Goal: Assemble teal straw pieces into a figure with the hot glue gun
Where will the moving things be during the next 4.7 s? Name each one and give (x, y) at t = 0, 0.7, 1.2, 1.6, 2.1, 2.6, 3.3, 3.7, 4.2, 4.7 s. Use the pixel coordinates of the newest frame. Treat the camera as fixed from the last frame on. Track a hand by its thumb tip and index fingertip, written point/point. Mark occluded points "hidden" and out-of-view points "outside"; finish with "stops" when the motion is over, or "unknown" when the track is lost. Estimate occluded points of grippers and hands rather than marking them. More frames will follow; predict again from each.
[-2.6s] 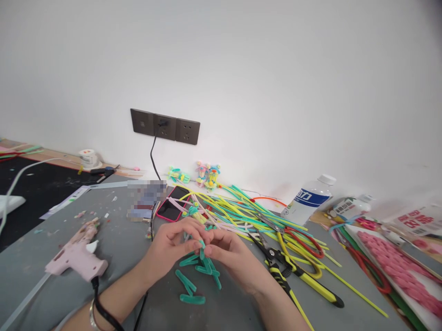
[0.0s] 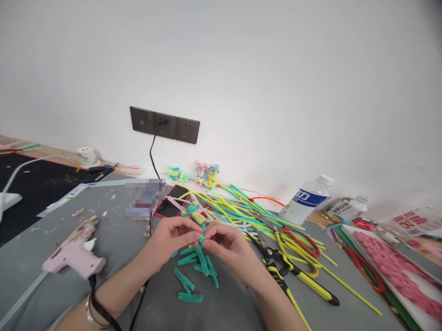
teal pipe cleaner piece: (202, 239) (217, 239) (211, 238) (211, 238) stops
folded teal pipe cleaner piece: hidden (200, 256) (207, 250) (204, 242) stops
left hand: (204, 234)/(200, 233) (203, 263)/(209, 255) (209, 253)/(209, 250) (209, 242)/(205, 242) (208, 238)/(208, 232) (208, 238)/(206, 238) stops
right hand: (200, 239)/(203, 247) (216, 233)/(218, 237) (211, 241)/(215, 247) (208, 240)/(214, 244) (207, 239)/(211, 242) stops

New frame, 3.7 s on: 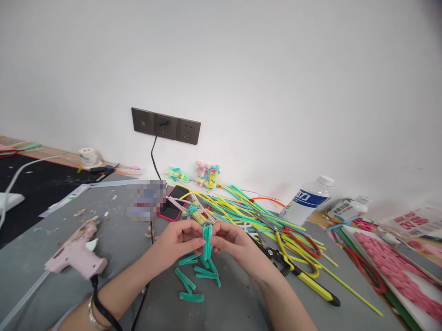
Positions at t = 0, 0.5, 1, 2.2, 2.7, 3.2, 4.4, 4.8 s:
teal pipe cleaner piece: (209, 240) (209, 240) (209, 240) (206, 234) (199, 226) (197, 233) (209, 236) (209, 247)
left hand: (209, 240)/(208, 240) (209, 239)/(208, 239) (209, 241)/(208, 240) (207, 246)/(199, 253) (193, 217)/(192, 225) (187, 215)/(185, 224) (202, 229)/(198, 234) (207, 250)/(201, 247)
right hand: (209, 240)/(211, 241) (209, 240)/(210, 242) (209, 241)/(210, 242) (205, 232)/(208, 238) (216, 221)/(216, 233) (222, 236)/(222, 244) (220, 223)/(217, 227) (216, 229)/(212, 234)

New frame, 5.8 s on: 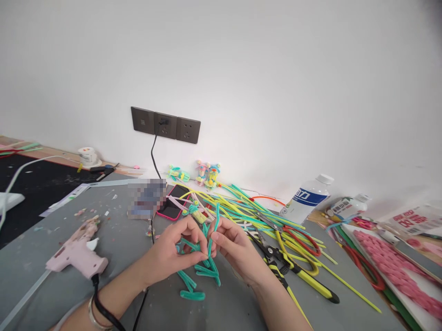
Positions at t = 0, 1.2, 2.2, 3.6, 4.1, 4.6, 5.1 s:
teal pipe cleaner piece: (209, 247) (210, 243) (210, 241) (212, 233) (211, 236) (206, 237) (203, 234)
left hand: (206, 252)/(192, 244) (212, 246)/(212, 251) (212, 244)/(204, 248) (206, 240)/(206, 236) (205, 243)/(206, 245) (206, 242)/(205, 232) (204, 227)/(200, 234)
right hand: (212, 231)/(210, 237) (212, 229)/(210, 234) (212, 234)/(212, 238) (220, 226)/(221, 233) (217, 226)/(218, 237) (215, 229)/(216, 240) (208, 237)/(210, 239)

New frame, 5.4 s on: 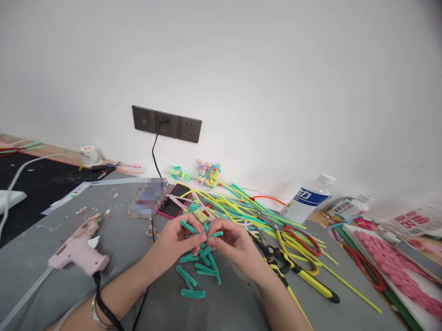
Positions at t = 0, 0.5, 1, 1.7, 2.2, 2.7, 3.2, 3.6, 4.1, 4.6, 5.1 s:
teal pipe cleaner piece: (203, 239) (202, 256) (209, 239) (207, 235) (207, 241) (209, 237) (206, 232) (208, 234) (210, 229) (206, 232) (213, 226)
left hand: (208, 233)/(199, 235) (213, 271)/(204, 245) (215, 252)/(207, 240) (214, 246)/(206, 253) (214, 264)/(207, 267) (212, 249)/(208, 250) (206, 239)/(203, 250) (209, 239)/(203, 252) (210, 233)/(204, 247) (205, 231)/(196, 245) (205, 250)/(202, 251)
right hand: (206, 238)/(209, 241) (209, 265)/(210, 263) (212, 248)/(216, 245) (209, 249)/(213, 249) (204, 252)/(207, 253) (209, 227)/(216, 232) (207, 229)/(215, 234) (210, 226)/(219, 225) (210, 231)/(214, 225) (207, 234)/(209, 239) (212, 230)/(218, 233)

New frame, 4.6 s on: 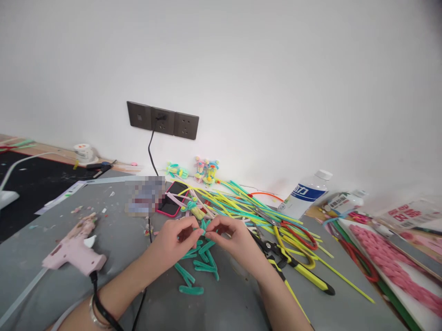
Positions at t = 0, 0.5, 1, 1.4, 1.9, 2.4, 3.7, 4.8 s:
pink hot glue gun: (75, 250) (75, 250) (75, 250) (75, 250) (75, 250) (75, 250) (75, 250) (64, 248)
teal pipe cleaner piece: (204, 230) (211, 224) (217, 218) (212, 221) (213, 221) (213, 220) hidden hidden
folded teal pipe cleaner piece: hidden (208, 245) (203, 228) (206, 222) (207, 221) (207, 222) hidden hidden
left hand: (202, 229)/(194, 243) (203, 247)/(200, 248) (196, 235)/(194, 243) (196, 224)/(191, 235) (197, 228)/(196, 238) (198, 229)/(197, 240) (184, 208)/(193, 211) (194, 216)/(196, 215)
right hand: (204, 231)/(207, 236) (209, 228)/(215, 230) (216, 220)/(217, 224) (208, 227)/(207, 228) (209, 225)/(210, 229) (208, 226)/(211, 229) (235, 250)/(232, 254) (79, 255)/(89, 228)

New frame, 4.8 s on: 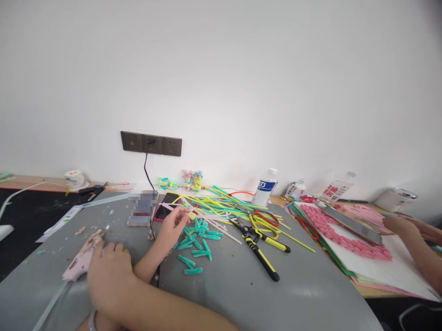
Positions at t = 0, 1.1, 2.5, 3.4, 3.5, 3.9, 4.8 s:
pink hot glue gun: (83, 261) (214, 225) (244, 240) (244, 240) stops
left hand: (189, 215)/(190, 215) (196, 229)/(197, 225) (197, 234)/(199, 235) (196, 216)/(195, 210) (197, 219)/(196, 211) (196, 218)/(191, 218) (191, 212)/(188, 218)
right hand: (97, 264)/(101, 241) (209, 238)/(195, 249) (241, 250)/(231, 257) stops

